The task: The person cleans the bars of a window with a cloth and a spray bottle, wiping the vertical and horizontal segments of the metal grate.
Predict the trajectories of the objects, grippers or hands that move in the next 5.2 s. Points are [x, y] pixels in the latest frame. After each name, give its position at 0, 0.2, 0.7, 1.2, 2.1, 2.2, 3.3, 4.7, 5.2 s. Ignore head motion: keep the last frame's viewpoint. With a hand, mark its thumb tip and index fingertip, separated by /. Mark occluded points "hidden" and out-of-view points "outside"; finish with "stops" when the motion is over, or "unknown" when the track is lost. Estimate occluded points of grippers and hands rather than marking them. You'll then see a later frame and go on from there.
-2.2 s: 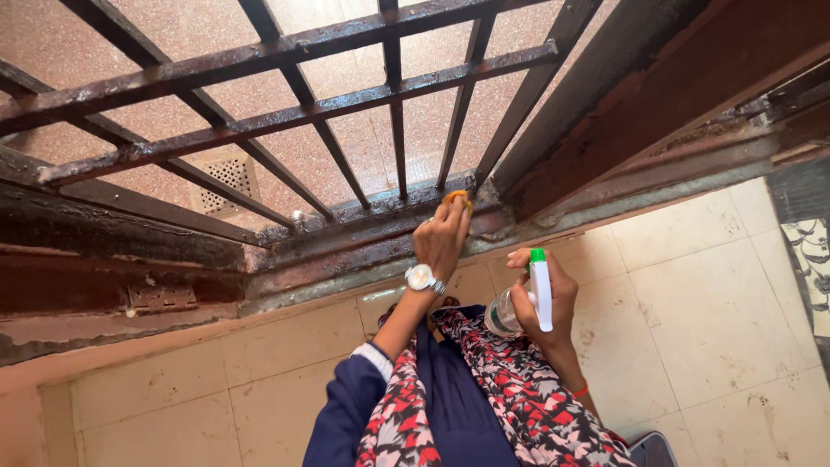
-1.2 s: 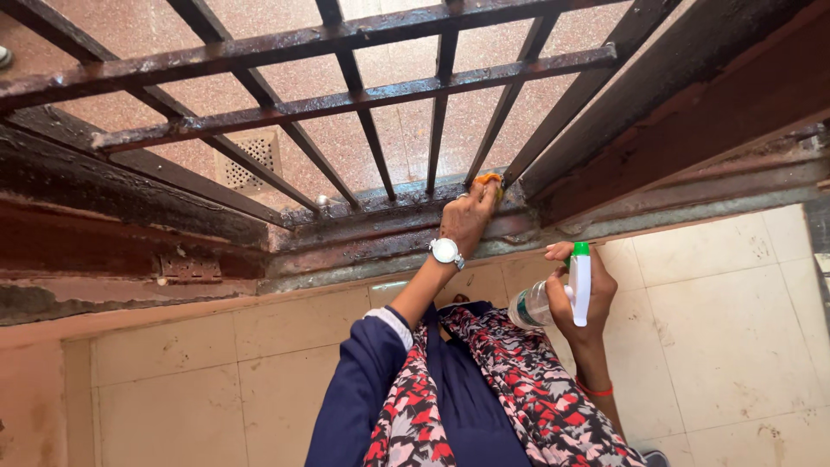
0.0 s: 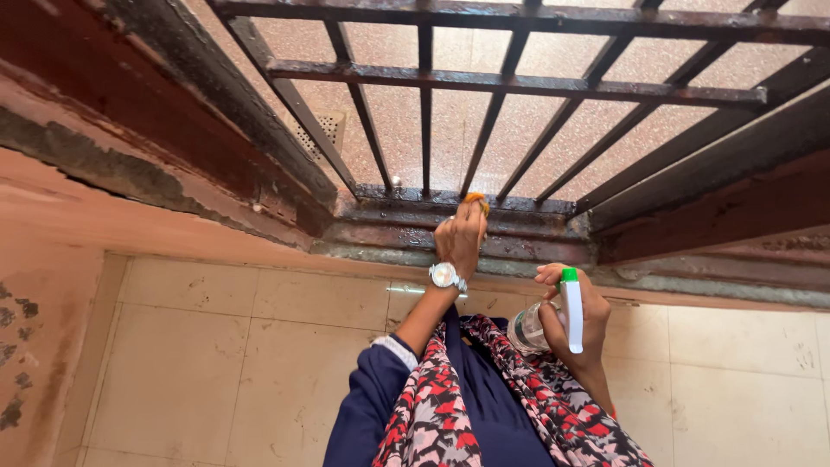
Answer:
yellow-orange cloth: [477, 202] [463, 217] [439, 214] [494, 217] [436, 185] [440, 187] [361, 202] [351, 179] [378, 191]
clear spray bottle with white and green nozzle: [552, 319] [551, 319] [552, 315] [561, 319] [520, 303] [522, 303] [503, 301] [509, 311] [512, 313]
left hand: [483, 213]/[477, 199] [461, 216]/[455, 206] [421, 208]/[432, 210] [489, 215]/[486, 211] [443, 194]/[435, 185] [442, 190]/[435, 184] [365, 203]/[356, 193] [353, 185]/[355, 187] [357, 174]/[351, 160]
right hand: [546, 299]/[549, 281] [546, 300]/[547, 280] [546, 297]/[547, 277] [556, 300]/[561, 278] [512, 283]/[509, 265] [515, 284]/[512, 266] [494, 285]/[489, 265] [501, 294]/[496, 275] [503, 296]/[498, 277]

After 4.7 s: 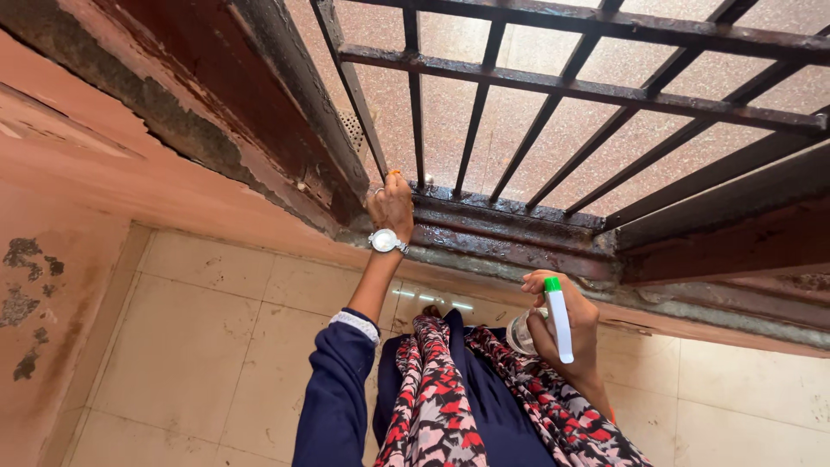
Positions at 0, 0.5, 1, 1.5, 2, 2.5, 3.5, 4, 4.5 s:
yellow-orange cloth: [394, 175] [423, 189] [435, 248] [382, 175] [446, 61] [482, 55] [517, 65] [506, 81] [492, 99]
clear spray bottle with white and green nozzle: [541, 327] [545, 329] [567, 261] [524, 233] [533, 274] [551, 308] [598, 317] [596, 317] [600, 328]
left hand: [395, 181]/[397, 183] [407, 170]/[402, 156] [418, 242]/[425, 239] [374, 176]/[351, 152] [472, 70]/[423, 31] [509, 45]/[472, 70] [570, 64]/[540, 61] [513, 71]/[492, 75] [527, 68]/[497, 73]
right hand: [534, 309]/[533, 289] [537, 311]/[536, 291] [560, 231]/[565, 217] [510, 210]/[501, 197] [516, 253]/[510, 227] [535, 286]/[530, 263] [581, 300]/[583, 269] [582, 309]/[585, 279] [589, 323]/[591, 294]

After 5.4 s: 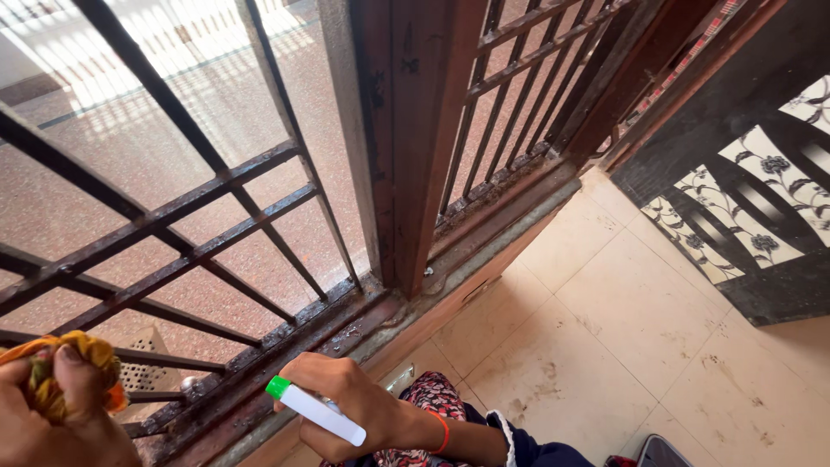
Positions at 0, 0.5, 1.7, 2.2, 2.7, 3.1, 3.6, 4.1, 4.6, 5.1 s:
yellow-orange cloth: [65, 374] [48, 346] [62, 322] [78, 334] [114, 279] [99, 285] [142, 277] [162, 271] [189, 213] [178, 232]
clear spray bottle with white and green nozzle: [318, 413] [317, 409] [324, 399] [331, 397] [332, 405] [332, 401] [335, 401] [352, 384] [339, 393] [347, 387]
left hand: [50, 361]/[53, 359] [66, 359]/[52, 365] [87, 331]/[48, 345] [107, 324]/[88, 324] [170, 294]/[116, 284] [137, 279]/[110, 280] [196, 262]/[139, 265] [191, 268]/[165, 261] [210, 236]/[201, 223] [213, 248]/[185, 231]
right hand: [312, 420]/[285, 403] [310, 415]/[285, 400] [313, 404]/[288, 385] [317, 400]/[292, 382] [321, 407]/[296, 391] [324, 406]/[297, 386] [326, 404]/[301, 385] [337, 383]/[310, 363] [317, 384]/[293, 366] [325, 371]/[309, 358]

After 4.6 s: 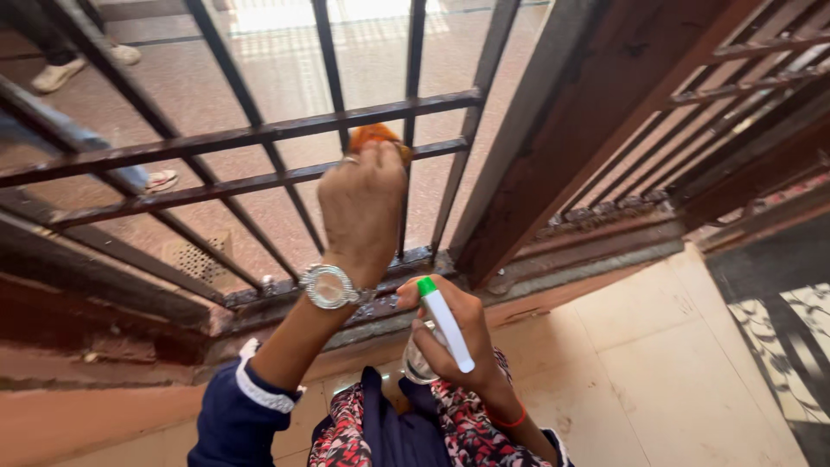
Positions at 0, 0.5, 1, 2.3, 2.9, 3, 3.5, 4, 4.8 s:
yellow-orange cloth: [377, 143] [377, 152] [379, 145] [434, 141] [382, 155] [358, 154] [335, 168] [289, 179] [151, 216]
clear spray bottle with white and green nozzle: [437, 336] [442, 335] [433, 338] [454, 321] [448, 326] [447, 326] [421, 325] [405, 330] [399, 335]
left hand: [383, 167]/[381, 155] [394, 175]/[384, 153] [395, 165]/[391, 162] [438, 169]/[439, 132] [392, 187]/[394, 156] [368, 179]/[365, 152] [355, 187]/[350, 172] [308, 206]/[302, 176] [170, 223]/[147, 200]
right hand: [420, 322]/[408, 297] [426, 315]/[421, 297] [417, 320]/[409, 303] [441, 297]/[437, 281] [435, 304]/[433, 286] [435, 305]/[429, 287] [405, 307]/[396, 287] [388, 312]/[381, 297] [383, 317]/[373, 301]

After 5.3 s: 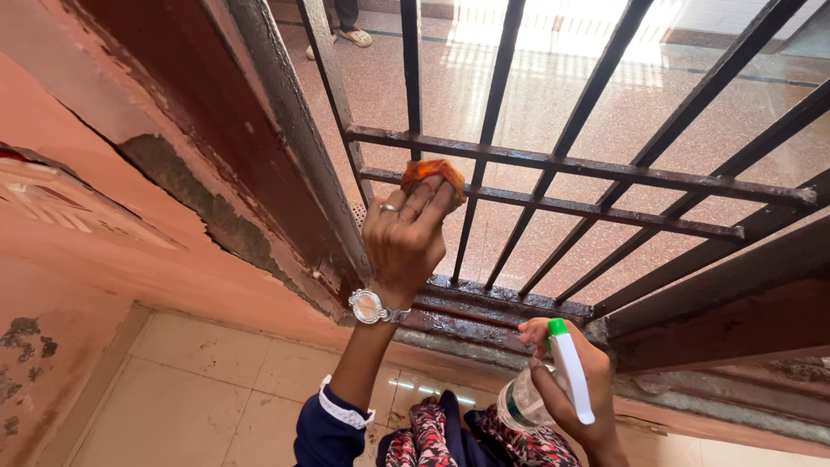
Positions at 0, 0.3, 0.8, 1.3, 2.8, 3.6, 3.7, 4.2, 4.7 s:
yellow-orange cloth: [434, 180] [364, 178] [373, 177] [366, 170] [545, 261] [576, 235] [579, 232] [580, 228] [547, 243]
clear spray bottle with white and green nozzle: [547, 384] [557, 383] [561, 384] [563, 382] [589, 360] [586, 360] [588, 362] [578, 372] [583, 393]
left hand: [431, 200]/[446, 181] [377, 194]/[372, 177] [390, 184]/[380, 169] [385, 187]/[371, 163] [548, 276]/[531, 244] [585, 253]/[570, 225] [597, 249]/[574, 224] [604, 241]/[578, 226] [568, 261]/[549, 252]
right hand: [535, 362]/[534, 343] [544, 360]/[540, 337] [549, 361]/[545, 336] [550, 357]/[552, 336] [583, 336]/[579, 318] [577, 339]/[578, 318] [581, 341]/[582, 320] [565, 348]/[566, 333] [574, 369]/[570, 351]

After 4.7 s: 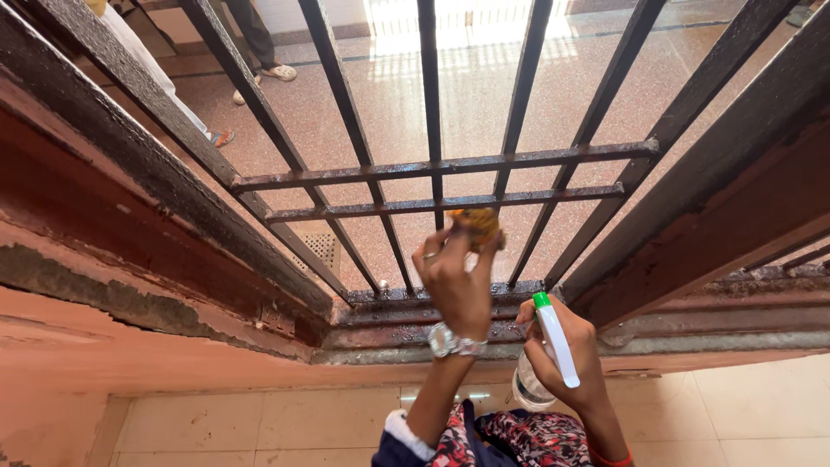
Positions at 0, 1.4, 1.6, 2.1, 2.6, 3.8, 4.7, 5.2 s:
yellow-orange cloth: [477, 226] [481, 224] [489, 221] [487, 222] [488, 236] [495, 230] [482, 276] [483, 284]
clear spray bottle with white and green nozzle: [546, 354] [556, 368] [559, 368] [562, 366] [561, 366] [560, 364] [561, 366] [572, 371]
left hand: [500, 237]/[482, 233] [506, 235]/[480, 226] [514, 215]/[484, 212] [509, 221]/[477, 214] [513, 240]/[484, 234] [513, 228]/[480, 230] [496, 274]/[471, 272] [497, 284]/[474, 280]
right hand: [533, 335]/[524, 320] [543, 346]/[532, 331] [547, 348]/[537, 331] [550, 348]/[541, 330] [549, 346]/[540, 329] [548, 344]/[539, 329] [552, 349]/[543, 331] [561, 355]/[553, 336]

